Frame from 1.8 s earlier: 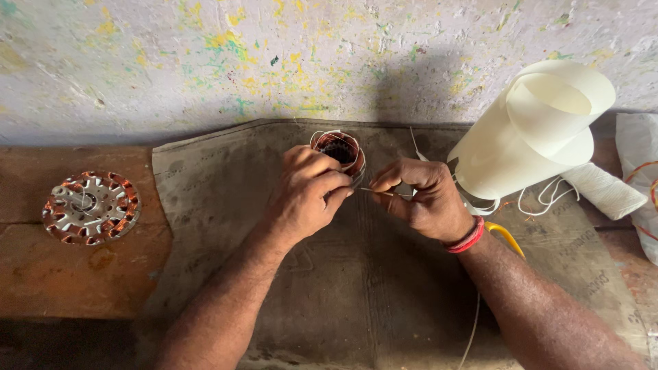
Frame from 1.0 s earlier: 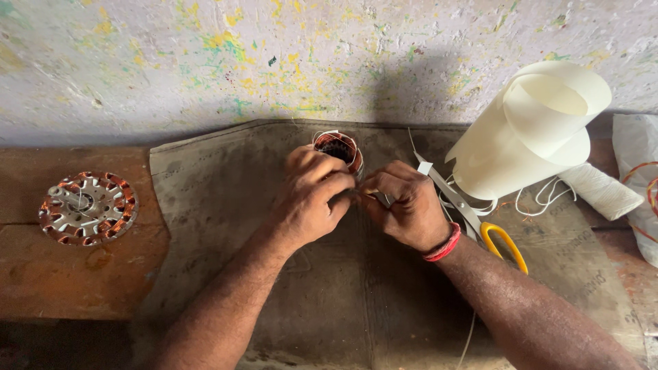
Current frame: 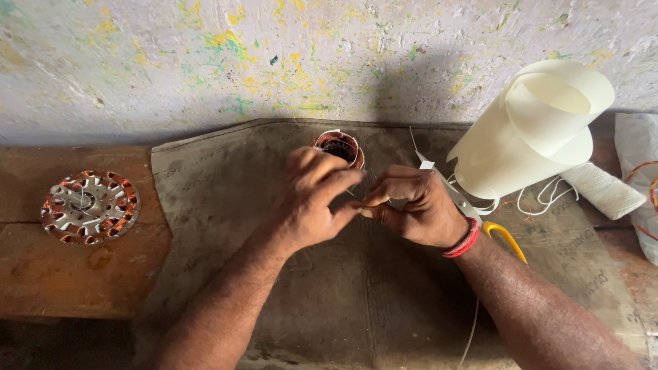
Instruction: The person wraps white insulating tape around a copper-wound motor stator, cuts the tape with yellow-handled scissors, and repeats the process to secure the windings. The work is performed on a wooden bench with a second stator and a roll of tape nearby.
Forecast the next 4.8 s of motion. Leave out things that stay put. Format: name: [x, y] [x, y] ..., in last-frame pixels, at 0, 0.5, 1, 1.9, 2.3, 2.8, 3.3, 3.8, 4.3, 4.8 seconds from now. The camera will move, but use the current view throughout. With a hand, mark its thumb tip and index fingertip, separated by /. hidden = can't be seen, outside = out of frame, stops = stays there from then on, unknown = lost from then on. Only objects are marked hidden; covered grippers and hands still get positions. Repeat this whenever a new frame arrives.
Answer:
thin wire with white sleeve: [358, 201] [368, 187] [368, 187] [368, 189] [368, 188] [364, 187] [370, 182] [370, 182] [367, 185] [370, 181]
left hand: [358, 208]/[355, 182] [361, 187]/[354, 180] [364, 188]/[357, 182] [360, 185]/[359, 174] [359, 188]/[359, 174] stops
right hand: [367, 214]/[369, 208] [385, 188]/[391, 184] [373, 194]/[375, 189] [377, 209]/[377, 203] [376, 208]/[376, 201] [371, 210]/[369, 201] [376, 183]/[376, 187] [386, 169]/[383, 177] [375, 199]/[367, 188] [380, 182]/[381, 184]

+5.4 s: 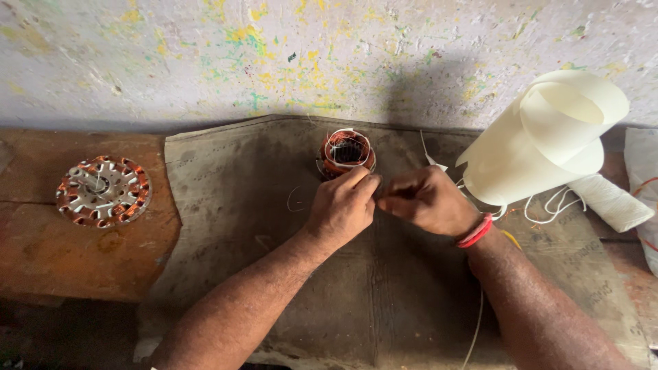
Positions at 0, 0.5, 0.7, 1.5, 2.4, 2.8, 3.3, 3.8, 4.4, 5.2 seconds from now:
thin wire with white sleeve: [378, 189] [389, 179] [385, 188] [385, 183] [387, 188] [381, 187] [390, 179] [386, 189] [390, 181] [386, 185]
right hand: [387, 206]/[392, 205] [395, 176]/[399, 175] [390, 206]/[394, 205] [395, 185]/[397, 190] [393, 205]/[400, 205] [390, 199]/[391, 196] [397, 176]/[402, 177] [392, 204]/[393, 198] [400, 174]/[403, 177] [393, 194]/[398, 193]

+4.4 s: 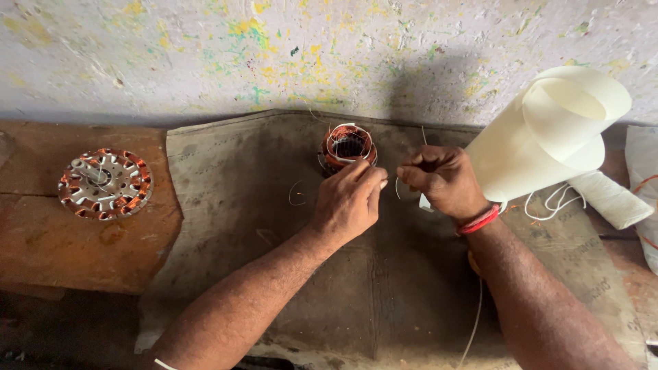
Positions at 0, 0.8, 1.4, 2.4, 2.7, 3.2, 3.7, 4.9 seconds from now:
right hand: [402, 171]/[405, 174] [395, 191]/[399, 189] [399, 177]/[402, 182] [392, 189]/[392, 189] [391, 199]/[394, 200] [406, 174]/[406, 148] [391, 179]/[396, 175] [422, 148]/[421, 134]

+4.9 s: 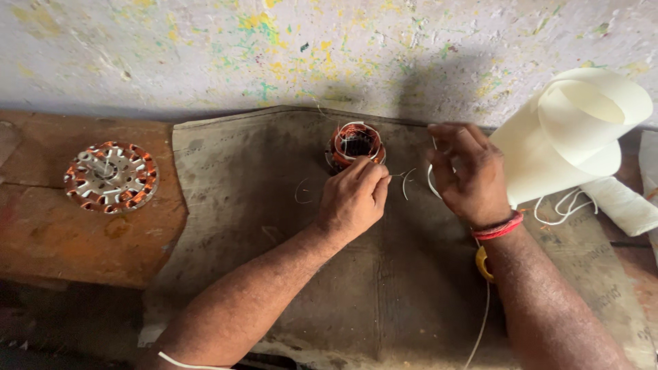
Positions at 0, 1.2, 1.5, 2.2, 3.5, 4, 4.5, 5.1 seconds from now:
right hand: [434, 149]/[433, 134] [401, 175]/[410, 176] [415, 157]/[410, 169] [408, 164]/[399, 187] [404, 167]/[398, 190] [399, 189]/[393, 177] [407, 172]/[410, 169] [405, 167]/[414, 160]

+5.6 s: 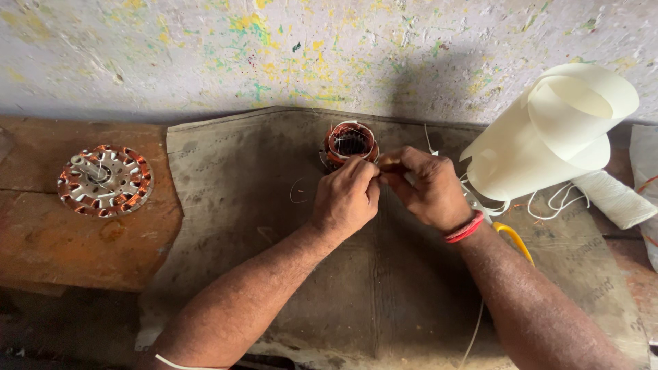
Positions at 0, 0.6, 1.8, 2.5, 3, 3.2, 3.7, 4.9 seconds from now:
yellow-handled scissors: [483, 216] [483, 216] [478, 213] [454, 269] [443, 273] [432, 266] [426, 265] [490, 227]
thin wire with white sleeve: [380, 171] [383, 172] [393, 174] [395, 175] [392, 175] stops
left hand: [374, 176]/[372, 174] [375, 177]/[370, 175] [385, 182]/[382, 165] [389, 179]/[384, 173] [385, 179]/[382, 171] [385, 181]/[381, 175] [381, 181]/[379, 174] [381, 180]/[371, 177]
right hand: [385, 178]/[384, 163] [394, 171]/[395, 168] [474, 248]/[489, 230] [494, 327]/[473, 275] [479, 306]/[448, 267] [467, 297]/[436, 260] [455, 298]/[432, 260] [487, 261]/[501, 249]

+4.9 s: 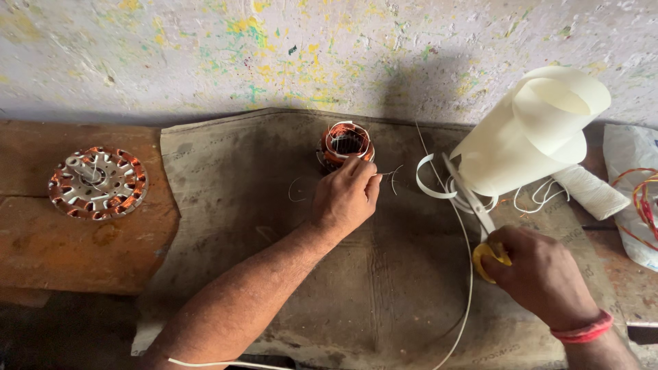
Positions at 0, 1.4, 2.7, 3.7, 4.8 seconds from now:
yellow-handled scissors: [483, 219] [470, 253] stops
thin wire with white sleeve: [386, 174] [379, 174] [383, 170] [373, 169] [368, 167]
left hand: [379, 176]/[369, 174] [374, 177]/[367, 176] [374, 174]/[365, 177] [360, 172]/[354, 171] [360, 177]/[355, 165]
right hand: [480, 252]/[492, 241] [388, 170]/[393, 164] [395, 163]/[395, 146] [389, 174]/[389, 156] [387, 177]/[388, 156]

